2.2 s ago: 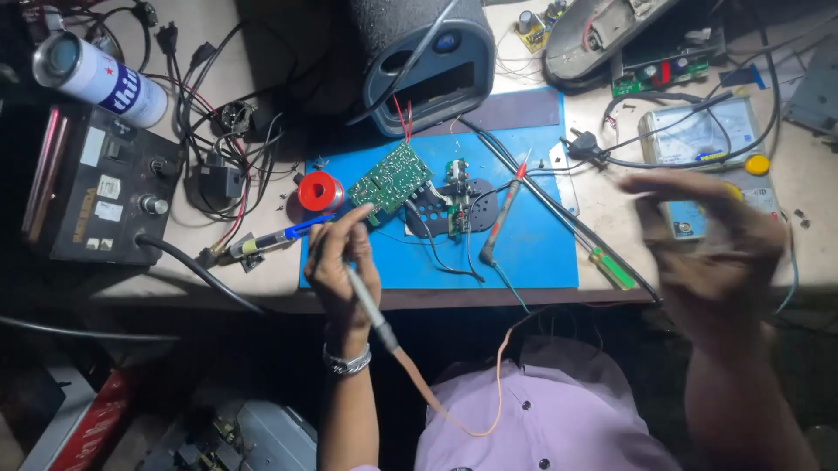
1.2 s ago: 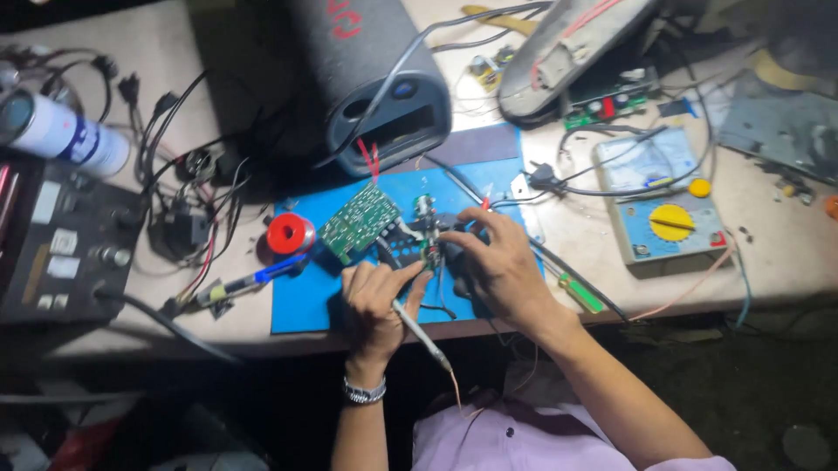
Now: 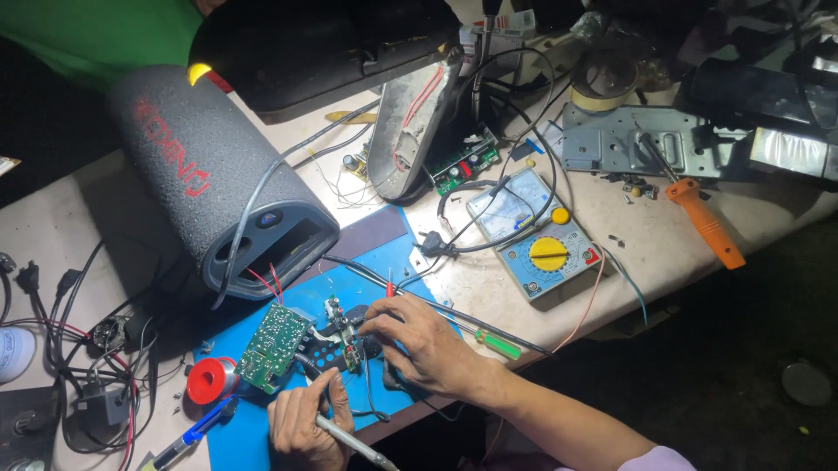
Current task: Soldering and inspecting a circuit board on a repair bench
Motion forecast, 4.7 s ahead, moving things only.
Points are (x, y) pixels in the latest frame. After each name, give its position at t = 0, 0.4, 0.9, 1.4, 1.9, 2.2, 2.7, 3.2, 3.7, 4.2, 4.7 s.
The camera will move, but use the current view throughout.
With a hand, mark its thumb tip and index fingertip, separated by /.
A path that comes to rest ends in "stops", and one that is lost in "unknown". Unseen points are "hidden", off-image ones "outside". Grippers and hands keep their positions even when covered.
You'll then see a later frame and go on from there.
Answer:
white multimeter probe: (348, 440) (351, 442) (346, 438) (353, 438) (346, 449) (343, 463) (211, 456) (207, 382) (256, 434) hidden hidden
left hand: (335, 371)/(335, 372) (334, 371)/(334, 374) (323, 377)/(320, 383) (333, 379)/(328, 383) (342, 392)/(333, 401) (346, 405)/(334, 417) (168, 417)/(166, 402) (161, 356)/(169, 337) (235, 347)/(215, 324) (317, 338)/(314, 344) (310, 353)/(311, 352)
right hand: (386, 342)/(365, 331) (383, 339)/(363, 331) (362, 353)/(347, 343) (372, 344)/(356, 342) (380, 345)/(367, 350) (379, 345)/(371, 353) (362, 346)/(354, 342) (353, 367)/(344, 345) (353, 369)/(346, 341) (349, 378)/(319, 295) (337, 392)/(299, 319)

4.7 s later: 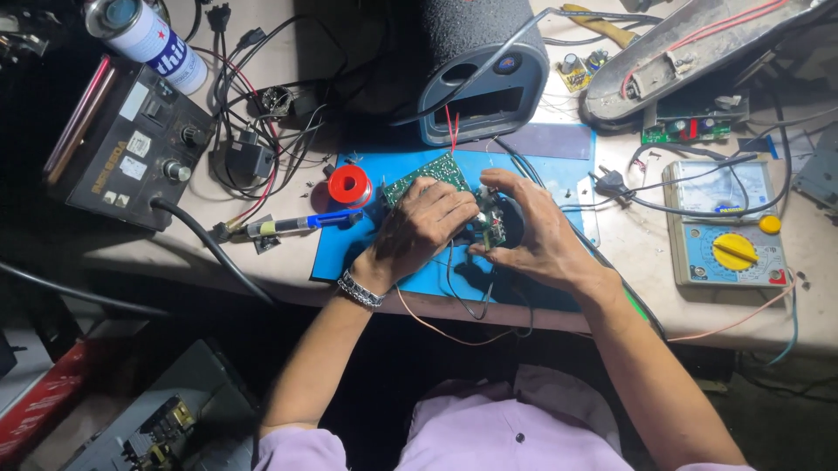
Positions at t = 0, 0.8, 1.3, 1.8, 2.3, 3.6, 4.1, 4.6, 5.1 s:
large green circuit board: (424, 182) (425, 187) (402, 182) (424, 177) (428, 177) hidden hidden hidden (421, 185)
narrow green circuit board with white connectors: (490, 217) (493, 222) (521, 215) (573, 189) (568, 167) stops
narrow green circuit board with red LED: hidden hidden hidden hidden hidden hidden outside outside (598, 232)
left hand: (473, 211)/(472, 211) (474, 217)/(477, 216) (452, 207)/(462, 205) (470, 211)/(471, 210) (469, 211)/(477, 207) unknown
right hand: (473, 257)/(481, 176) (469, 256)/(481, 182) (480, 242)/(495, 173) (543, 211)/(577, 141) (530, 215)/(547, 159) (818, 335)/(834, 307) outside outside (603, 270)/(620, 258)

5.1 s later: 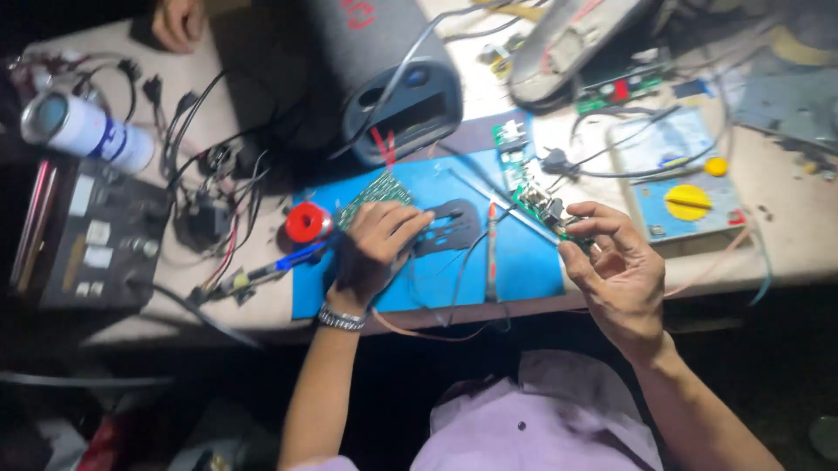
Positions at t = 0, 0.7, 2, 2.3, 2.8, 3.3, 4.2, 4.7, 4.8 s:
narrow green circuit board with red LED: (550, 213) (475, 207) (455, 220) (450, 217) (452, 225) (449, 225) (444, 227) (441, 224) (439, 222)
left hand: (418, 228)/(427, 218) (416, 216)/(420, 212) (418, 217)/(417, 180) (415, 218)/(415, 187) (400, 216)/(413, 203) (399, 213)/(406, 216) (399, 214)/(400, 225) (406, 212)/(400, 227) (405, 210)/(401, 223)
right hand: (561, 250)/(575, 234) (462, 233)/(476, 195) (456, 219)/(464, 185) (451, 215)/(458, 168) (455, 227)/(464, 181) (452, 227)/(461, 180) (446, 234)/(453, 185) (438, 233)/(444, 183) (436, 229)/(442, 180)

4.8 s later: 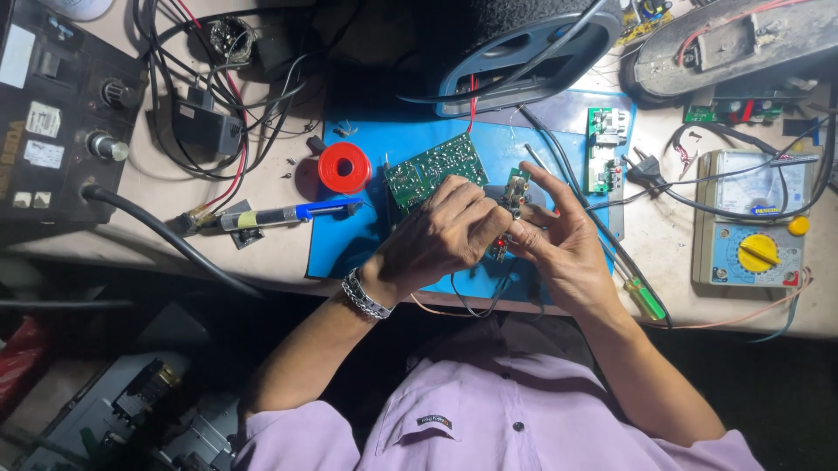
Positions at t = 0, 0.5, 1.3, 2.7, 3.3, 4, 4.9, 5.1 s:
narrow green circuit board with white connectors: (605, 150) (605, 150) (605, 150) (605, 150) (616, 145) (741, 209) (681, 173) (720, 159)
left hand: (506, 211)/(492, 222) (498, 205)/(495, 213) (507, 214)/(514, 209) (387, 172)/(382, 164) (400, 149)/(407, 142) (398, 175)/(403, 165) (375, 167)/(381, 156) (377, 169)/(384, 159)
right hand: (510, 225)/(528, 166) (532, 224)/(537, 170) (556, 244)/(555, 202) (572, 264)/(561, 254) (632, 224)/(649, 201) (735, 253)/(779, 271) (658, 216)/(712, 225) (672, 221)/(737, 218)

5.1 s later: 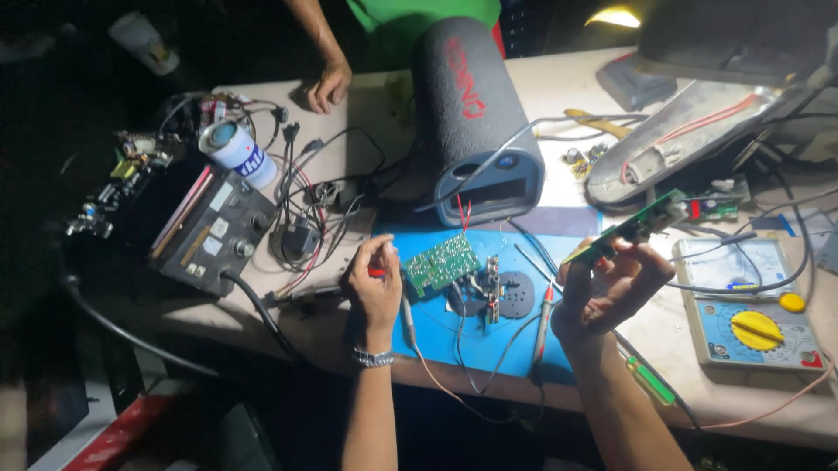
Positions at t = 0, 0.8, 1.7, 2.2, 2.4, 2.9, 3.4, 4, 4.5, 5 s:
narrow green circuit board with white connectors: (628, 229) (590, 227) (585, 226) (582, 234) stops
narrow green circuit board with red LED: (494, 289) (494, 289) (494, 289) (494, 289) (490, 294) (488, 298) hidden hidden (476, 282) hidden
left hand: (388, 247)/(394, 242) (401, 255)/(404, 249) (443, 292)/(420, 250) (441, 290)/(418, 249) (442, 289)/(418, 250) (442, 291)/(415, 249) (442, 291)/(415, 248) (440, 291)/(414, 249) (441, 294)/(414, 250) (452, 288)/(423, 247)
right hand: (575, 259)/(621, 253) (567, 235)/(585, 227) (529, 242)/(532, 230) (513, 246)/(519, 233) (484, 268)/(487, 256) (474, 272)/(483, 276) (474, 275)/(481, 275) (473, 275)/(479, 273) (468, 283)/(470, 271) (472, 278)/(471, 277)

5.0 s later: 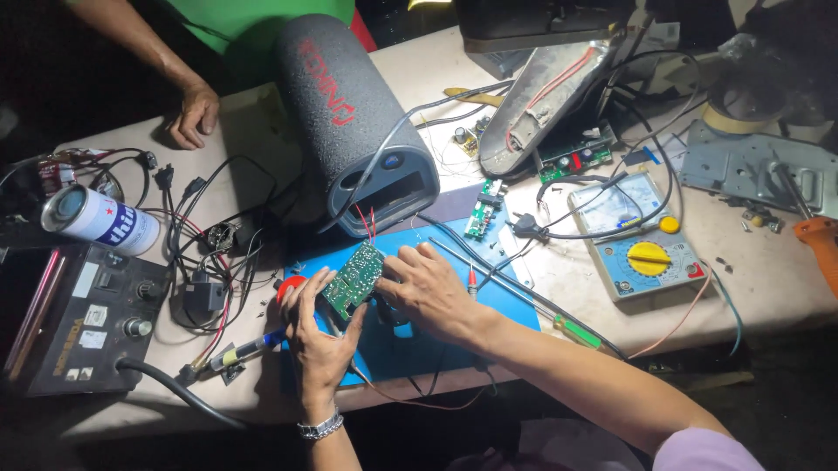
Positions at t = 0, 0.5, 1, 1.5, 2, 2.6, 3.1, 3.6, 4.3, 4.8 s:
narrow green circuit board with white connectors: (486, 208) (486, 208) (486, 208) (486, 208) (486, 208) (485, 207) (481, 187) stops
right hand: (387, 282)/(385, 281) (385, 285)/(380, 285) (379, 286)/(387, 289) (381, 290)/(390, 295) (380, 285)/(390, 289) (468, 233)/(477, 202) (466, 227)/(473, 209) (468, 235)/(479, 210) stops

